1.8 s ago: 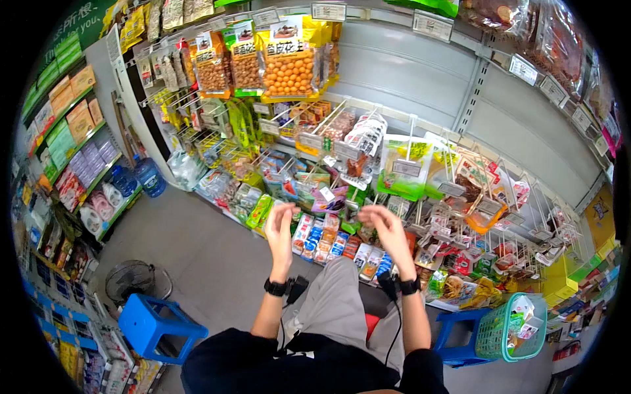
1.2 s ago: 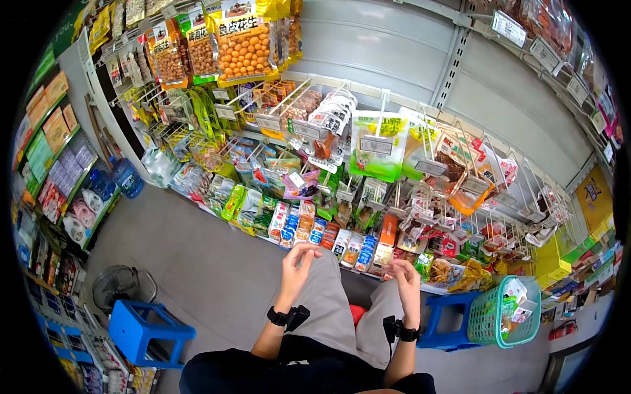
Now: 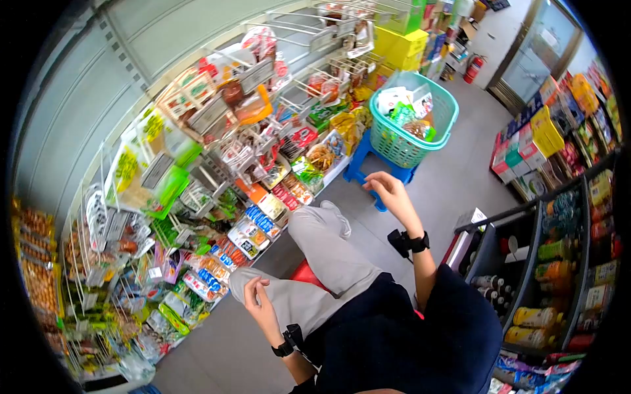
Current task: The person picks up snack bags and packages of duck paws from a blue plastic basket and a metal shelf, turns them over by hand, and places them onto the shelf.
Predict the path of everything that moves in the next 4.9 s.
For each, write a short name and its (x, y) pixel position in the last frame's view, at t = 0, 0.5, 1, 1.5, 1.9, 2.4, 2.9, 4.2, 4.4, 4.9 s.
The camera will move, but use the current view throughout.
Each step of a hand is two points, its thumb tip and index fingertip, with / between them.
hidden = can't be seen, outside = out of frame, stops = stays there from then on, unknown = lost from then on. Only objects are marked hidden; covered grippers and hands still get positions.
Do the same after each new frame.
blue plastic stool: (375, 167) (375, 167) (372, 165) (369, 167) (364, 191) (351, 209) (353, 218) stops
turquoise plastic basket: (412, 120) (412, 120) (412, 120) (410, 123) (403, 143) (394, 163) stops
green duck paws package: (413, 124) (413, 124) (413, 124) (413, 124) (413, 124) (413, 124) (413, 124) (397, 179) (391, 178) (390, 166)
left hand: (259, 281)/(261, 277) (271, 257)/(273, 252) (261, 255)/(262, 252) (282, 241)/(283, 237) (303, 222)/(305, 219) (312, 241)/(313, 235) (290, 261)/(291, 256) (278, 281)/(279, 274) (276, 282)/(277, 275) (263, 279)/(264, 271)
right hand: (375, 179)/(369, 178) (400, 170)/(393, 168) (388, 162)/(386, 160) (386, 166)/(386, 162) (374, 193)/(378, 190) (364, 216)/(361, 213) (373, 209)/(366, 202) (398, 170)/(405, 165) (399, 172)/(401, 164) (402, 152)/(405, 153)

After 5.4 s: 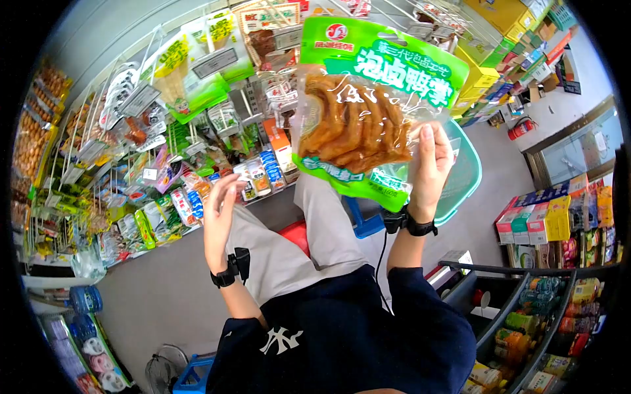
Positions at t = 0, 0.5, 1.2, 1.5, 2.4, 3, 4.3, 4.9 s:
green duck paws package: (373, 110) (299, 163) (264, 169) (266, 169) (273, 166) (264, 167) stops
left hand: (235, 185)/(239, 175) (244, 231)/(243, 192) (248, 222)/(231, 203) (247, 224)/(232, 204) (241, 225)/(229, 204) (233, 224)/(224, 204) (231, 228)/(219, 206) (231, 228)/(220, 206)
right hand: (426, 127)/(414, 131) (359, 165)/(349, 173) (309, 201)/(306, 178) (312, 200)/(310, 184) (322, 195)/(321, 184) (325, 191)/(318, 176) (324, 184)/(324, 189) (322, 184)/(320, 183)

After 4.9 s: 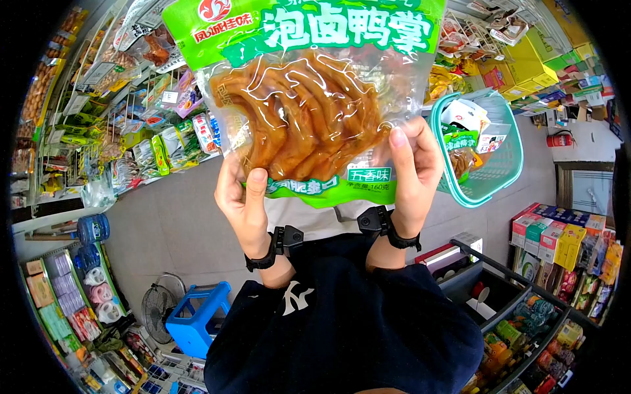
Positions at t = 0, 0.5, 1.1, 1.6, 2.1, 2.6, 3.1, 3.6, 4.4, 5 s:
right hand: (393, 132)/(388, 130) (399, 139)/(395, 142) (383, 146)/(386, 145) (387, 143)/(389, 145) (389, 149)/(386, 140) (378, 148)/(383, 142) (381, 138)/(388, 126) (378, 139)/(384, 132) (374, 146)/(376, 138) (374, 141)/(374, 138)

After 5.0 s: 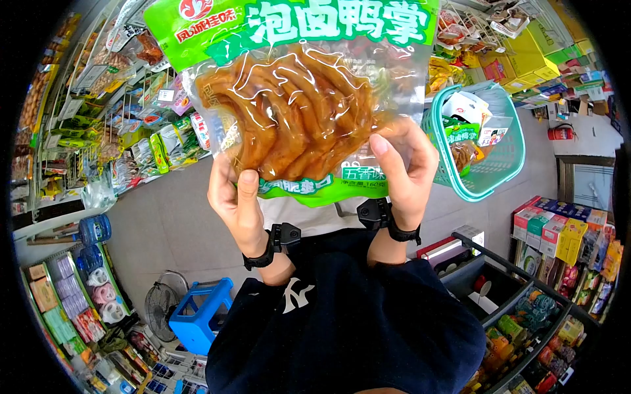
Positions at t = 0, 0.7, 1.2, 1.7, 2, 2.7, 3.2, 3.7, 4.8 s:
right hand: (372, 137)/(373, 134) (377, 128)/(373, 119) (376, 131)/(372, 121) (371, 140)/(368, 130) (369, 138)/(371, 129) (375, 136)/(375, 126) (357, 151)/(367, 125) (360, 148)/(367, 124) (379, 131)/(377, 138)

